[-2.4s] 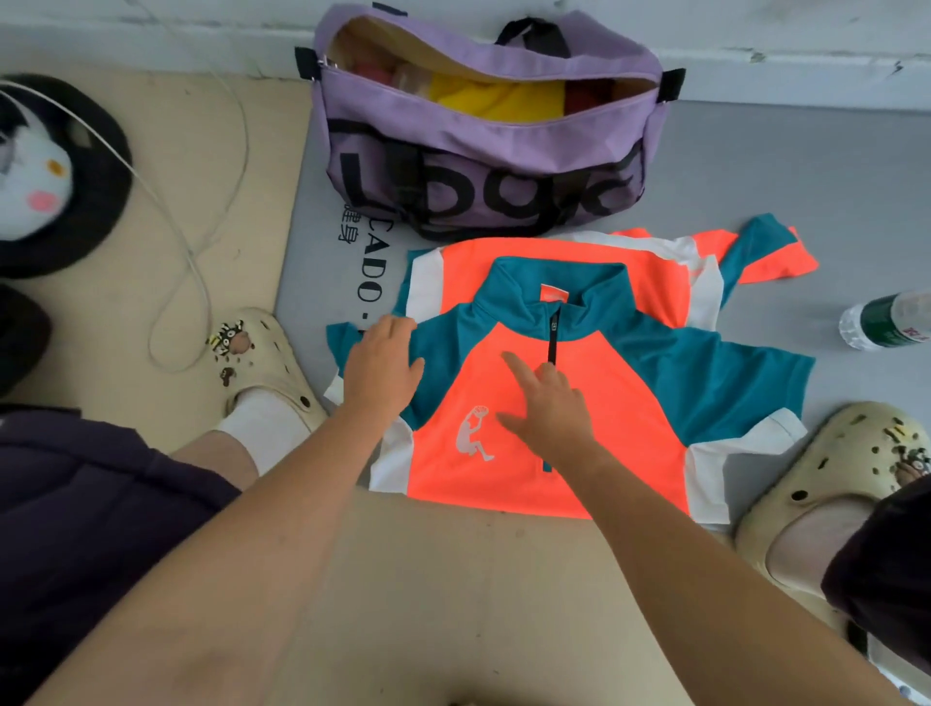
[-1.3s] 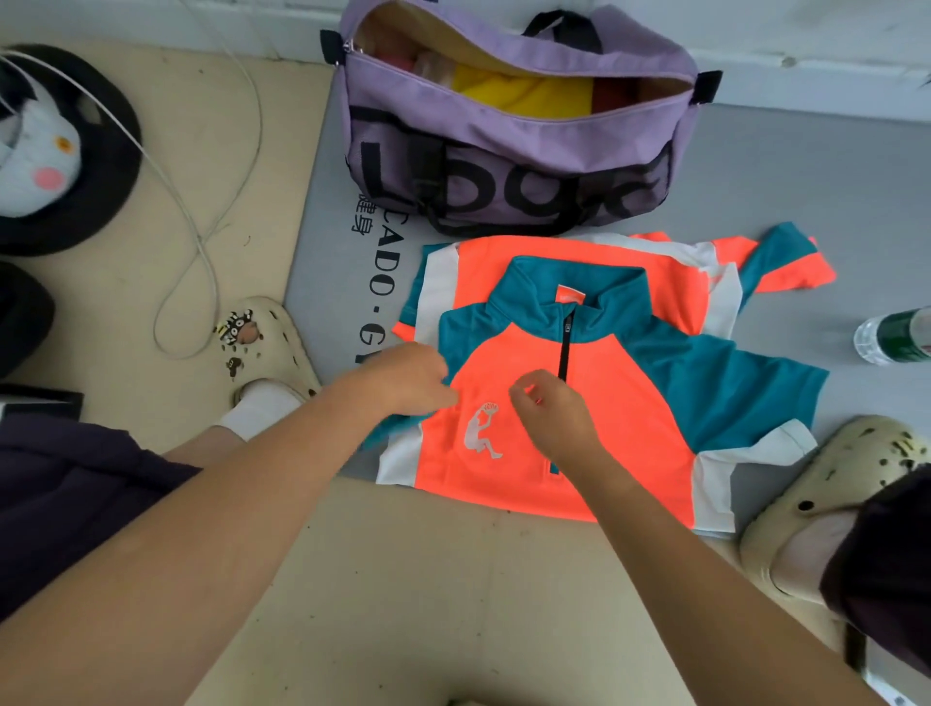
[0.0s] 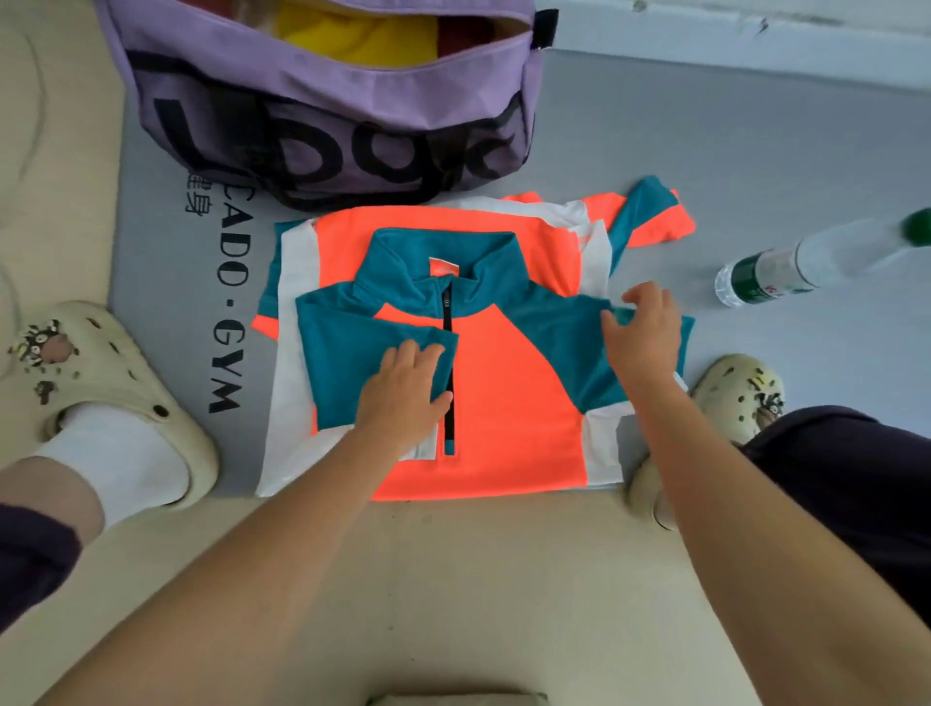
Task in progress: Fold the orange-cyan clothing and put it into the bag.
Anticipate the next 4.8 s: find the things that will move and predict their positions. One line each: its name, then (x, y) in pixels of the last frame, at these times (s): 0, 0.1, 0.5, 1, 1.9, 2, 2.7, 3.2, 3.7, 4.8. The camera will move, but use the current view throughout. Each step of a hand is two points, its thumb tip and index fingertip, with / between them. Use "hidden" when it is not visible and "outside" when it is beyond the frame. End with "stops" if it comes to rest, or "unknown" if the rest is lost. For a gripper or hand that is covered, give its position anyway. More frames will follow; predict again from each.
orange and cyan shirt: (448, 364) (446, 361) (445, 356) (454, 363) (444, 354) (444, 354) (442, 358) (437, 359) (421, 353) (357, 358)
left hand: (449, 390)/(436, 344) (448, 391)/(429, 341) (448, 397)/(427, 341) (539, 357)/(540, 371) (492, 362)/(471, 399) (488, 392)/(470, 410) (517, 432)/(513, 417) (555, 397)/(557, 403) (548, 379)/(530, 379) (297, 392)/(256, 375)
right hand: (607, 315)/(627, 303) (615, 328)/(635, 298) (665, 354)/(671, 338) (546, 365)/(550, 372) (545, 308)/(555, 309) (544, 308)/(556, 304) (578, 440)/(597, 451) (557, 408)/(560, 424) (531, 296)/(543, 302) (420, 374)/(435, 391)

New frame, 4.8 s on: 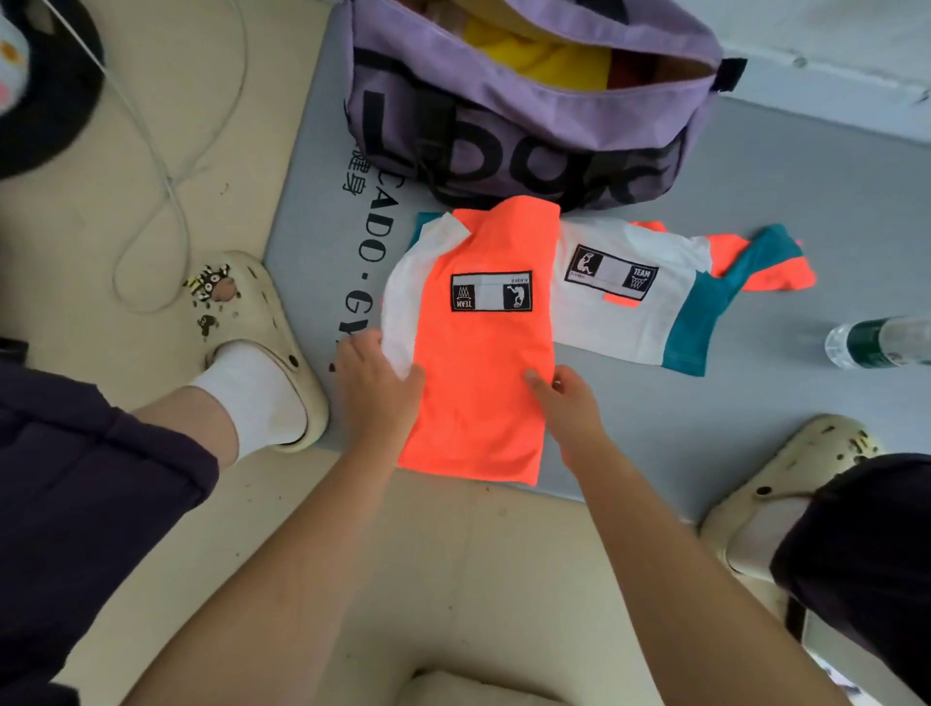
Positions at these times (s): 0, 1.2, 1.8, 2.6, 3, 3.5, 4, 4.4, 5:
orange and cyan shirt: (474, 346) (575, 418) (569, 415) (559, 419) (557, 418) (556, 423) (553, 418) (551, 418) (555, 381)
left hand: (414, 368)/(381, 345) (527, 357)/(505, 332) (459, 388)/(444, 393) (457, 387)/(425, 379) (457, 429)/(436, 451) (424, 406)/(406, 413) (521, 374)/(518, 327) (518, 346)/(501, 318) (636, 294)/(642, 272)
right hand: (528, 372)/(541, 391) (662, 379)/(694, 387) (664, 435)/(679, 461) (645, 463)/(650, 466) (647, 473)/(650, 495) (642, 498)/(638, 502) (643, 381)/(665, 361) (587, 357)/(608, 351) (612, 415)/(623, 436)

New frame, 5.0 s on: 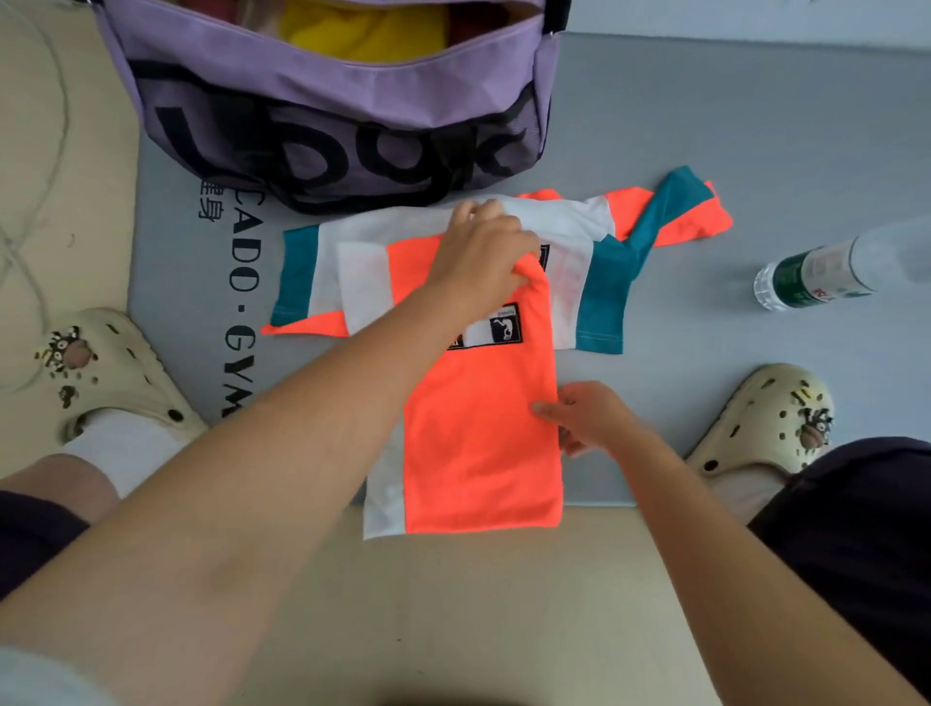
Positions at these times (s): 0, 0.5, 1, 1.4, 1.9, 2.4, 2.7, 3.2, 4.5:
orange and cyan shirt: (463, 386) (469, 385) (477, 384) (470, 387) (460, 390) (460, 403) (462, 407) (478, 428) (453, 338)
left hand: (526, 277)/(531, 250) (412, 394)/(371, 404) (443, 381)/(416, 398) (439, 398)/(427, 389) (407, 378)/(366, 340) (399, 413)/(410, 360) (390, 401)/(383, 422) (394, 357)/(402, 353) (375, 315)/(375, 310)
right hand: (534, 408)/(549, 429) (529, 387)/(553, 394) (528, 390)/(551, 398) (540, 391)/(547, 404) (551, 390)/(567, 366) (545, 428)/(530, 380) (555, 406)/(547, 376) (562, 348)/(550, 353) (520, 305)/(519, 322)

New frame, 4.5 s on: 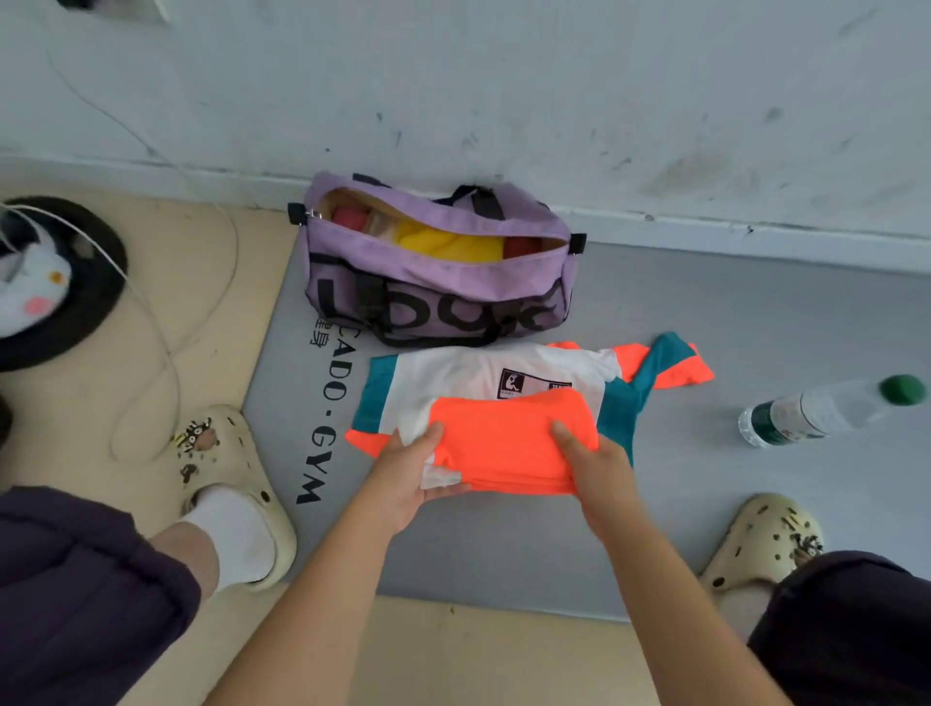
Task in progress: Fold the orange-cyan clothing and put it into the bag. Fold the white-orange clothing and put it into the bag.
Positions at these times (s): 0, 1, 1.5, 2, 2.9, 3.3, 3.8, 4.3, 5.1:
orange and cyan shirt: (502, 444) (434, 225) (434, 222) (437, 234) stops
white and orange shirt: (502, 381) (502, 381) (502, 381) (502, 381) (529, 452) (556, 323) (491, 533) (496, 551) (498, 564)
left hand: (447, 422)/(444, 419) (386, 212)/(377, 209) (387, 216)/(378, 214) (390, 230)/(365, 243) (477, 457)/(447, 454) (473, 212)/(440, 257) (440, 606)/(412, 627) (439, 437)/(405, 422) (440, 426)/(416, 404)
right hand: (553, 423)/(551, 436) (473, 214)/(481, 227) (478, 215)/(486, 231) (479, 241)/(517, 266) (543, 473)/(574, 487) (717, 202)/(711, 252) (558, 559)/(586, 568) (508, 429)/(537, 396) (536, 425)/(557, 399)

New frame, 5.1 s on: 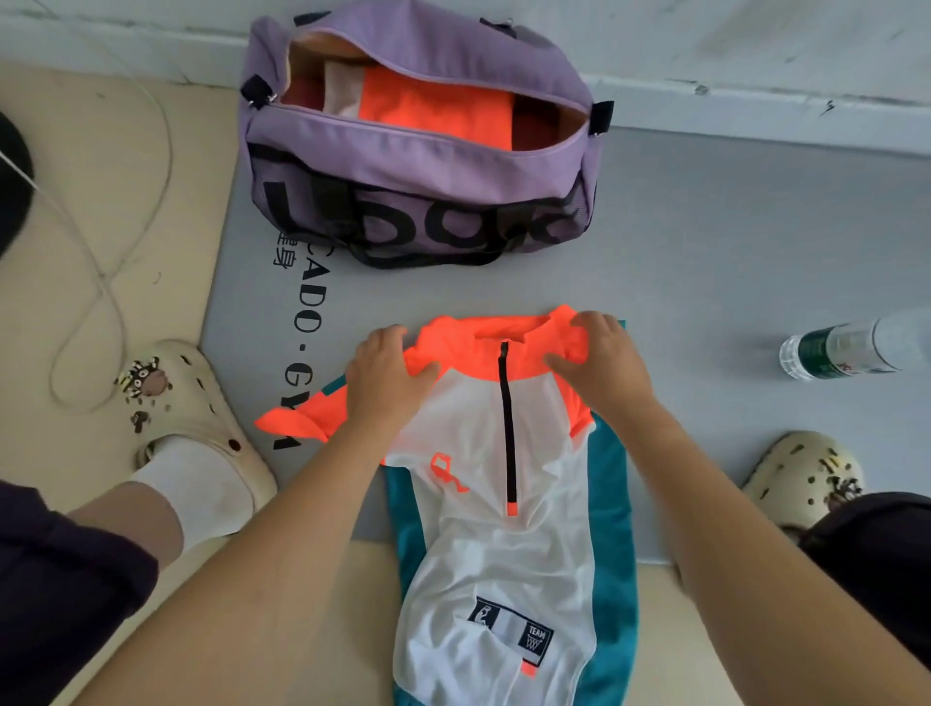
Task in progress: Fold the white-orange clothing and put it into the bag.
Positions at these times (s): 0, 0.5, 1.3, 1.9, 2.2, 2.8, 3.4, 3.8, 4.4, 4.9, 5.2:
white and orange shirt: (502, 517) (501, 508) (496, 525) hidden hidden hidden hidden hidden hidden (502, 605) (498, 538)
left hand: (433, 363)/(404, 337) (429, 338)/(406, 367) (401, 348)/(403, 368) unknown
right hand: (547, 360)/(573, 329) (595, 361)/(617, 379) (529, 380)/(563, 377) unknown

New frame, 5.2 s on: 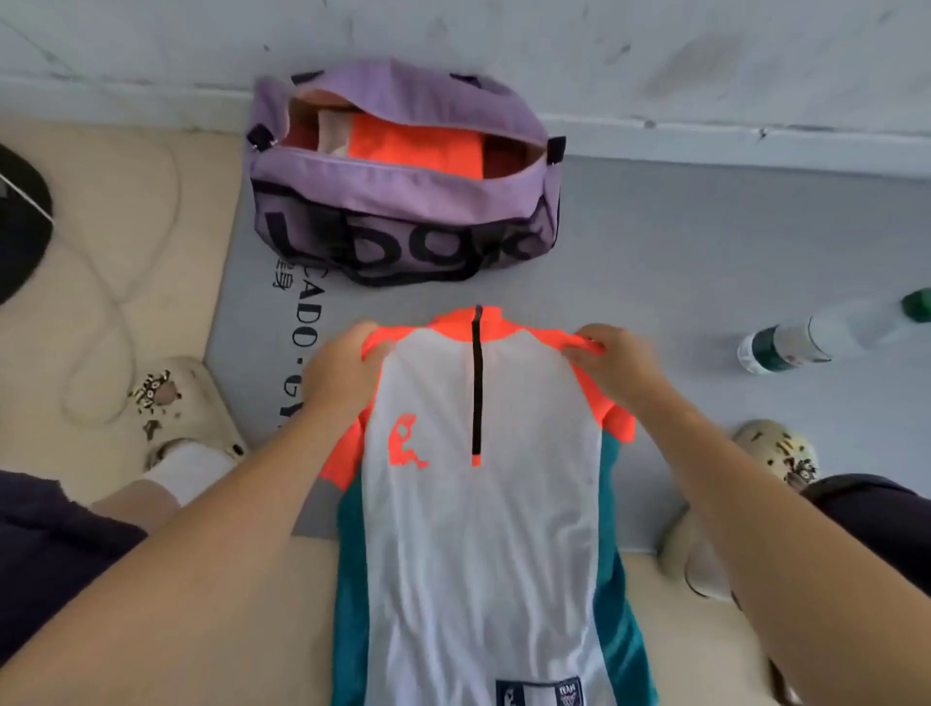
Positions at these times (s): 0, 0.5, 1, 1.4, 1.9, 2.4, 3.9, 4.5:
white and orange shirt: (483, 524) (478, 497) (481, 491) (476, 489) (473, 494) (478, 502) (475, 440) (502, 216)
left hand: (387, 346)/(375, 343) (470, 448)/(463, 401) (364, 376)/(355, 371) (335, 391)/(314, 404) (333, 395)/(314, 408) (345, 445)/(334, 468) (318, 355)/(319, 362) (119, 131)/(126, 157)
right hand: (565, 354)/(573, 352) (631, 374)/(646, 368) (449, 405)/(465, 344) (418, 434)/(435, 355) (455, 413)/(483, 357) (602, 443)/(625, 445) (637, 354)/(634, 363) outside/(927, 128)

